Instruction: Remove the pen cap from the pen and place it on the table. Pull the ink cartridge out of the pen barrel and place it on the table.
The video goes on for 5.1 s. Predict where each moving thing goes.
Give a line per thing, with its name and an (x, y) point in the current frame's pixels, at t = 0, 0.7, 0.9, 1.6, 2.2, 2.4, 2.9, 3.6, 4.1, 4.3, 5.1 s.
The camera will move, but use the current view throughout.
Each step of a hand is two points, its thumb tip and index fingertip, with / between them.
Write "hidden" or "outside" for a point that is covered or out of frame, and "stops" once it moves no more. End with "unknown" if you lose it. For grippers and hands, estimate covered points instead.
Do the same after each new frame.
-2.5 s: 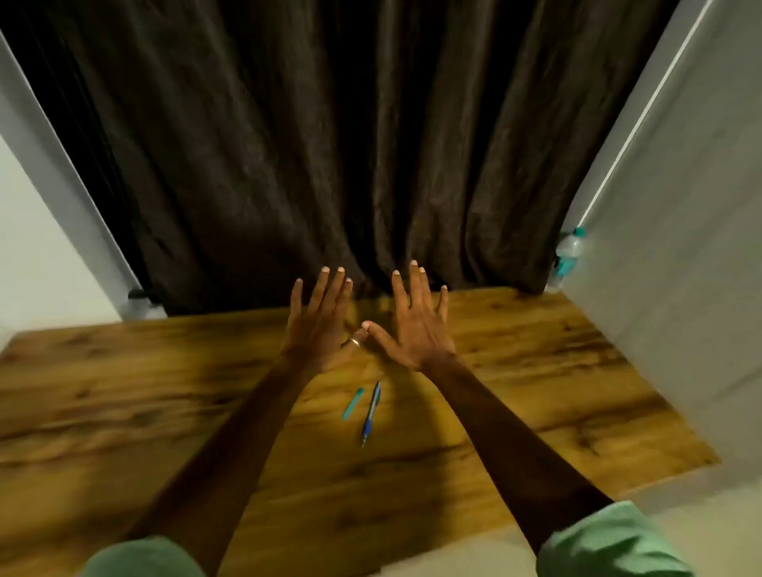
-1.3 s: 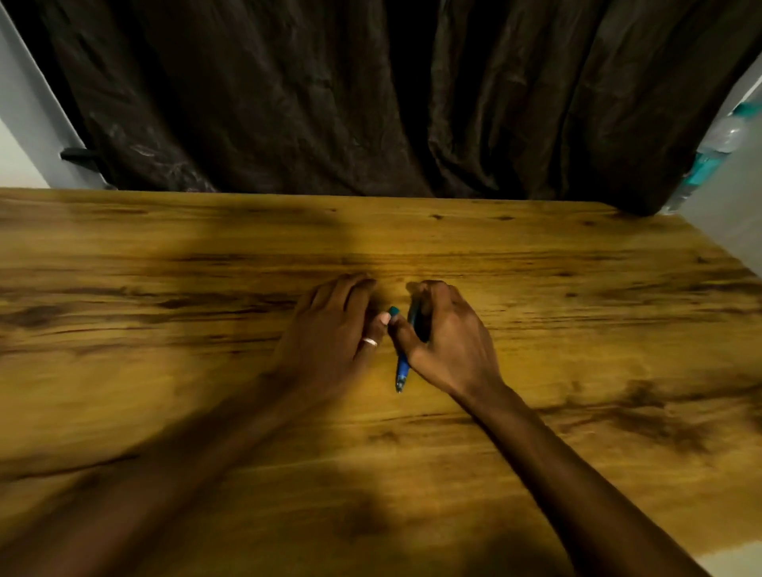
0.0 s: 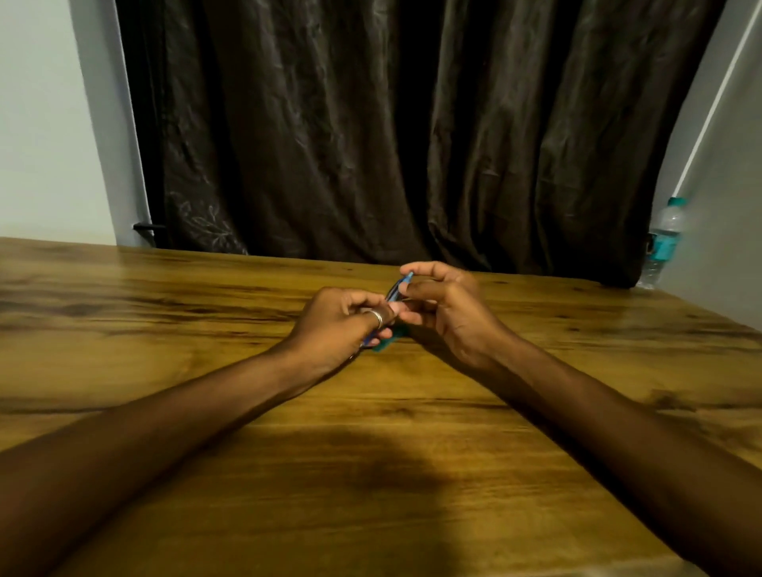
blue mechanical pencil: (383, 309) (356, 317) (357, 320) (346, 314) (353, 317) (352, 318) (353, 316) (353, 322) (371, 351) (374, 363) (373, 355)
translucent pencil end cap: (410, 276) (408, 305) (409, 304) (417, 334) stops
tiny white eraser: hidden hidden hidden (398, 296) (408, 300) (410, 301) (424, 309) (429, 350) stops
left hand: (394, 308)/(400, 306) (381, 311)/(382, 306) (378, 311)/(380, 306) (372, 306)/(372, 301) (379, 309)/(380, 303) (380, 310)/(382, 304) (377, 309)/(379, 304) (379, 317)/(381, 310) (399, 352)/(393, 345) (403, 366)/(396, 356) (389, 320)/(384, 320)
right hand: (404, 292)/(402, 272) (409, 303)/(403, 302) (413, 303)/(407, 303) (420, 329)/(409, 331) (421, 298)/(413, 297) (419, 300)/(412, 300) (431, 309)/(425, 312) (429, 335)/(430, 343) (440, 303)/(435, 314) (440, 302)/(432, 310) (438, 303)/(431, 308)

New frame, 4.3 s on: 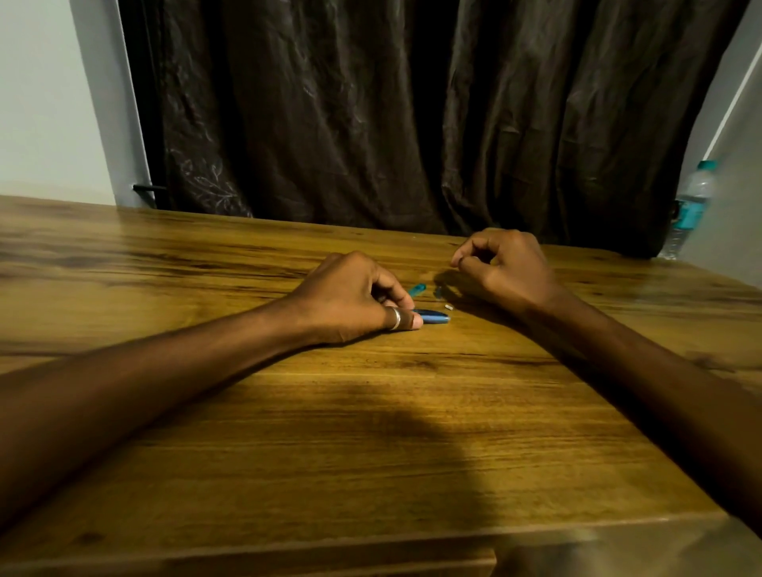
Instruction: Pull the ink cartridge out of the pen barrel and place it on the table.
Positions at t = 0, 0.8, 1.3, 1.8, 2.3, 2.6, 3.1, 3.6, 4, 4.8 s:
teal lead case: (411, 294) (411, 294) (404, 293) (401, 281) (379, 239) (378, 247) (363, 242) (363, 239) (373, 244) (361, 224)
small dark teal case cap: (421, 287) (421, 287) (418, 286) (419, 276) (399, 228) (400, 237) (411, 228) (389, 288) stops
left hand: (422, 320)/(414, 311) (406, 275)/(401, 276) (402, 291)/(398, 289) (396, 281)/(399, 282) (373, 243)/(382, 240) (370, 249)/(379, 246) (359, 242)/(367, 240) (358, 240)/(367, 237) (370, 245)/(379, 241) (361, 213)/(356, 199)
right hand: (460, 259)/(452, 266) (457, 259)/(450, 264) (451, 258)/(445, 262) (432, 257)/(427, 255) (404, 230)/(400, 218) (401, 242)/(399, 229) (414, 235)/(410, 225) (393, 284)/(385, 270) (397, 239)/(393, 228) (387, 249)/(381, 238)

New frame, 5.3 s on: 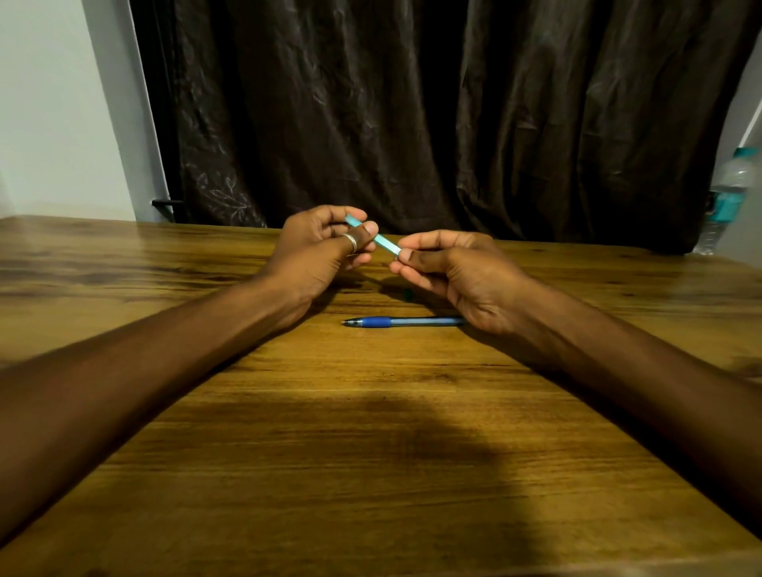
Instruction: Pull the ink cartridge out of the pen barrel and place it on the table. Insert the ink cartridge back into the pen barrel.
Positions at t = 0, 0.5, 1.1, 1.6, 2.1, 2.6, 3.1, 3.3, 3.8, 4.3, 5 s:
blue mechanical pencil: (402, 321) (402, 321) (402, 321) (402, 321) (402, 321) (400, 317) (366, 264) (355, 272) (346, 283) stops
teal lead case: (375, 236) (386, 253) (372, 268) (368, 297) stops
thin pencil lead: hidden hidden (423, 248) (449, 240) (449, 238) (447, 239) (438, 236) (434, 238) (422, 236) stops
left hand: (374, 225)/(367, 214) (388, 256)/(390, 247) (381, 276)/(382, 265) (380, 293)/(379, 292) (404, 280)/(399, 278) (421, 310)/(422, 309) (379, 255)/(390, 241) (374, 249)/(400, 236) (386, 251)/(405, 244) (378, 248)/(399, 245) (383, 256)/(404, 253)
right hand: (406, 260)/(399, 247) (417, 248)/(414, 239) (440, 239)/(436, 230) (459, 231)/(455, 222) (459, 229)/(456, 219) (455, 229)/(454, 219) (456, 224)/(455, 216) (455, 226)/(453, 217) (448, 222)/(445, 212) (442, 226)/(441, 213) (441, 223)/(441, 210)

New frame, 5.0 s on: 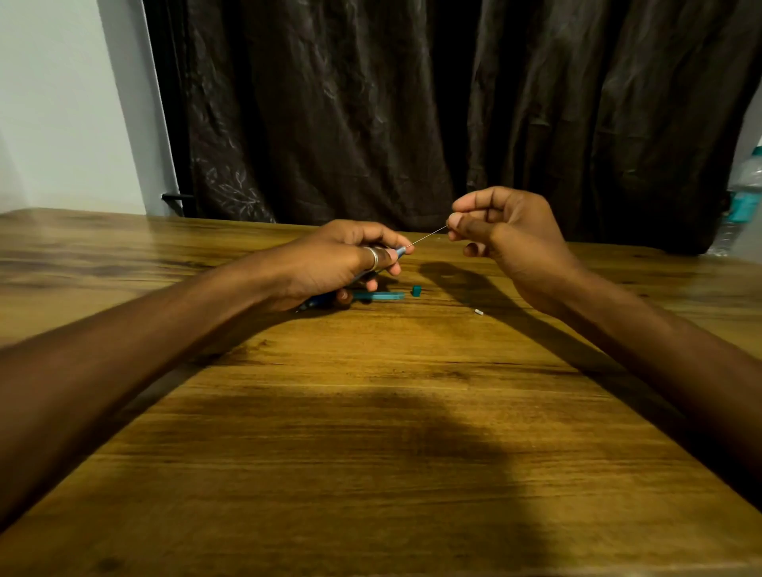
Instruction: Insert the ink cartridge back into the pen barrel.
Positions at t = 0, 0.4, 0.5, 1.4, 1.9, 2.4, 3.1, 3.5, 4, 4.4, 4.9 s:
blue mechanical pencil: (352, 278) (353, 279) (354, 279) (357, 281) (354, 280) (367, 298) (373, 320) stops
teal lead case: (376, 296) (376, 296) (376, 296) (376, 296) (376, 296) hidden hidden (380, 295) (379, 295) (378, 289) (394, 263)
small dark teal case cap: (416, 290) (416, 290) (416, 290) (416, 290) (416, 290) (416, 290) (416, 290) (416, 290) (414, 291) (411, 285) (419, 252)
left hand: (394, 252)/(415, 248) (394, 253)/(416, 247) (395, 253)/(417, 248) (400, 254)/(414, 244) (401, 253)/(411, 248) (417, 288)/(426, 283) (423, 306)/(428, 299) (384, 290)/(387, 285) (382, 292)/(384, 288) (383, 285)/(388, 283) (391, 264)/(397, 257)
right hand: (452, 219)/(453, 206) (441, 223)/(443, 211) (438, 226)/(439, 214) (416, 246)/(420, 235) (430, 227)/(430, 225) (435, 226)/(435, 226) (437, 233)/(433, 230) (434, 236)/(430, 235) (419, 283)/(406, 274) (420, 279)/(411, 277) (423, 257)/(419, 246)

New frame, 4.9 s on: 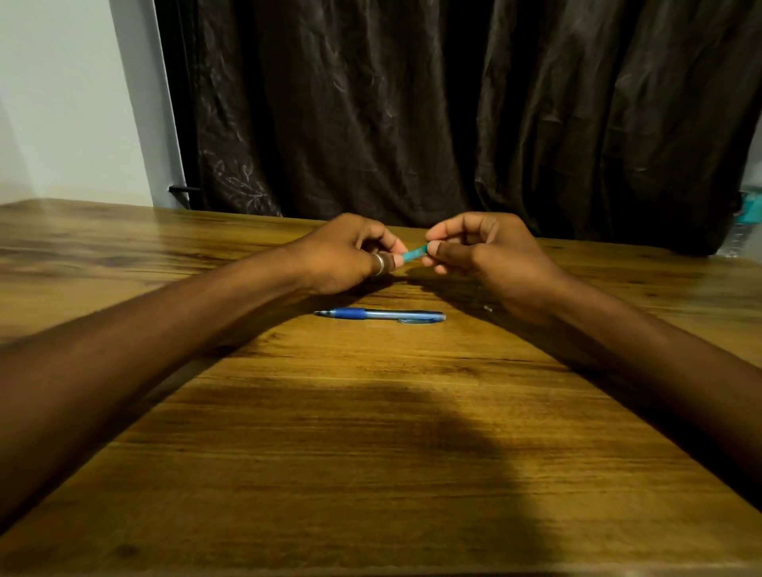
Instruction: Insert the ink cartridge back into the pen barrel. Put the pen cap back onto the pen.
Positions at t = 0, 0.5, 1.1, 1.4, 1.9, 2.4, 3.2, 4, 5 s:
blue mechanical pencil: (381, 315) (381, 315) (381, 315) (381, 315) (381, 315) (381, 315) (372, 276) (384, 261) (385, 265)
teal lead case: (404, 258) (402, 257) (406, 253) (406, 251) (401, 289) (398, 290) stops
small dark teal case cap: (430, 247) (428, 253) (429, 249) (429, 249) (423, 286) (423, 292) stops
tiny white eraser: (487, 308) (487, 308) (487, 308) (487, 308) (487, 308) (487, 308) (487, 308) hidden (444, 237)
left hand: (401, 259)/(407, 252) (402, 256)/(409, 251) (411, 257)/(418, 247) (412, 257)/(413, 243) (404, 292)/(407, 283) (426, 307)/(429, 299) (409, 267)/(413, 260) (422, 254)/(428, 245) (420, 242)/(435, 236)
right hand: (434, 252)/(429, 242) (434, 259)/(428, 249) (434, 251)/(432, 234) (431, 248)/(433, 237) (449, 226)/(449, 221) (459, 218)/(457, 220) (482, 267)/(478, 269) (472, 282)/(456, 279) (449, 242)/(446, 223)

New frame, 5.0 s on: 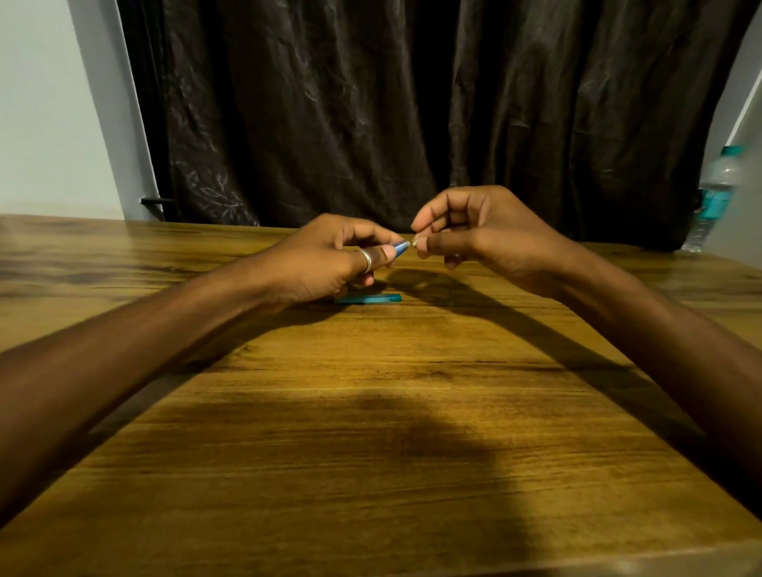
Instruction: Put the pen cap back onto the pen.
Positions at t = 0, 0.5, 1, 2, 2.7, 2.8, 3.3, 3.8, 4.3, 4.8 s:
translucent pencil end cap: hidden hidden hidden hidden (442, 298) (444, 298) (417, 256) (415, 256) (411, 255) (410, 249)
tiny white eraser: (414, 243) (414, 238) (415, 245) (411, 259) (405, 262) (406, 263) (408, 259) (409, 260) hidden hidden
left hand: (391, 249)/(407, 242) (396, 248)/(411, 243) (398, 257)/(412, 248) (392, 272)/(400, 247) (387, 274)/(397, 261) (389, 275)/(399, 262) (387, 272)/(396, 260) (389, 274)/(399, 259) (391, 271)/(400, 255) (393, 263)/(394, 236)
right hand: (420, 247)/(416, 229) (420, 245)/(416, 227) (421, 254)/(413, 235) (415, 262)/(409, 243) (445, 296)/(432, 288) (448, 298)/(434, 293) (425, 265)/(419, 250) (422, 262)/(416, 249) (416, 260)/(411, 245) (411, 247)/(407, 235)

